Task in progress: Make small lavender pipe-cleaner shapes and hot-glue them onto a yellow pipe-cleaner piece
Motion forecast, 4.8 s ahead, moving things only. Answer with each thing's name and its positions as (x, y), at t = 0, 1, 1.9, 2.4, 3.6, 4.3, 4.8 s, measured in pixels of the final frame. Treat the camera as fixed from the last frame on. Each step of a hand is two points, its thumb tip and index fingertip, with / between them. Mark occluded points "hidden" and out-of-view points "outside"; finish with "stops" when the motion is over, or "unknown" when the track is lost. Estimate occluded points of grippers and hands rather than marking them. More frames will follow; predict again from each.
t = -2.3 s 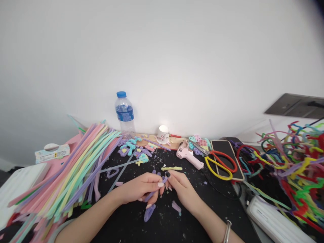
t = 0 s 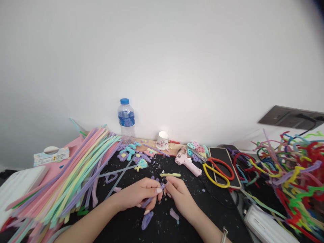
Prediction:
short straight lavender pipe cleaner: (153, 196) (153, 196) (153, 196) (154, 193) (156, 186) (155, 181) (155, 177)
left hand: (164, 189)/(160, 201) (162, 190)/(159, 200) (163, 189)/(160, 200) (162, 189)/(162, 199) (161, 184)/(160, 193) (160, 177)/(160, 186) (159, 176)/(160, 183)
right hand: (164, 180)/(167, 195) (164, 184)/(170, 196) (164, 182)/(167, 192) (168, 181)/(171, 189) (192, 162)/(192, 172) (194, 161)/(193, 160) (190, 163)/(188, 157)

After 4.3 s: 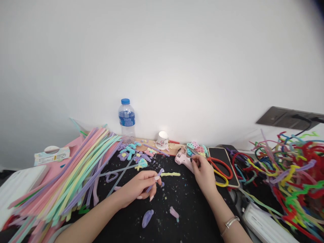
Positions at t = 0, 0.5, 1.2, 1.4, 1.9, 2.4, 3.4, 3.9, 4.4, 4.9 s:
short straight lavender pipe cleaner: (155, 180) (156, 176) (156, 173) stops
pink hot glue gun: (186, 161) (187, 157) (185, 168) stops
right hand: (193, 161)/(192, 159) (189, 162)/(187, 157) (176, 172)/(182, 183) (176, 172)/(181, 181) (176, 171)/(180, 182) (176, 171)/(181, 183) (175, 173)/(182, 186) stops

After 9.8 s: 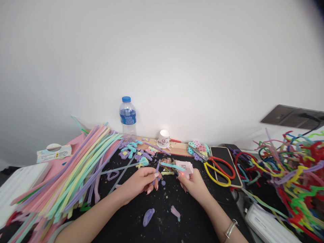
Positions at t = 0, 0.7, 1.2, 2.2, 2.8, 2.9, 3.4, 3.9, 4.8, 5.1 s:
pink hot glue gun: (185, 169) (185, 170) (185, 168) (184, 170) (185, 170) (185, 169) (184, 170) (185, 169) (183, 161) (183, 160)
left hand: (160, 173)/(161, 180) (160, 173)/(161, 179) (160, 173)/(161, 180) (159, 171)/(161, 179) (159, 172)/(160, 178) (159, 172)/(160, 178) (159, 172)/(160, 178) (159, 173)/(161, 180) (161, 176)/(163, 183) (161, 180)/(164, 187)
right hand: (177, 173)/(184, 187) (177, 173)/(183, 184) (177, 171)/(183, 184) (176, 175)/(183, 186) (177, 174)/(183, 185) (177, 173)/(183, 184) (176, 174)/(183, 185) (177, 174)/(184, 184) (187, 167)/(186, 153) (176, 173)/(173, 170)

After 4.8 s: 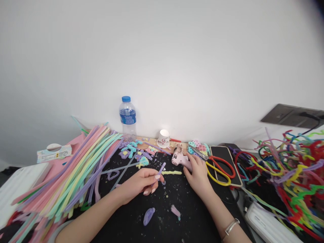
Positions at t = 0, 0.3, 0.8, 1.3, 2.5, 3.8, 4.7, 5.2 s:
short straight lavender pipe cleaner: (159, 174) (160, 177) (161, 178) (161, 178) (141, 156) (145, 155) (147, 158) (150, 160)
left hand: (161, 175)/(163, 182) (162, 179)/(164, 186) (163, 181)/(165, 189) (163, 180)/(164, 188) (144, 155)/(147, 155) (147, 157)/(151, 158) (150, 159)/(154, 160) (153, 162)/(156, 164)
right hand: (187, 166)/(186, 153) (176, 172)/(173, 169) (172, 175)/(169, 172) (173, 174)/(170, 173) (180, 168)/(177, 164) (175, 171)/(171, 165) (179, 174)/(173, 174) (173, 171)/(170, 173)

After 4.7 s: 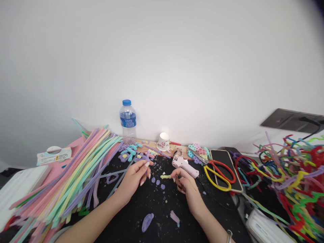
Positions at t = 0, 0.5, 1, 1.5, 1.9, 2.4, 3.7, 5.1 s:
short straight lavender pipe cleaner: (147, 161) (150, 164) (151, 165) (151, 165) (152, 166) (157, 173) (157, 173) (159, 180)
left hand: (150, 163)/(154, 164) (152, 166)/(156, 168) (153, 167)/(158, 170) (153, 167)/(157, 170) (154, 168)/(158, 172) (159, 175)/(162, 181) (160, 175)/(163, 181) (161, 181)/(165, 189)
right hand: (179, 178)/(173, 179) (173, 175)/(170, 177) (175, 180)/(170, 181) (176, 178)/(169, 177) (178, 180)/(181, 189) (172, 175)/(170, 183) (175, 187)/(173, 185) (174, 175)/(172, 177)

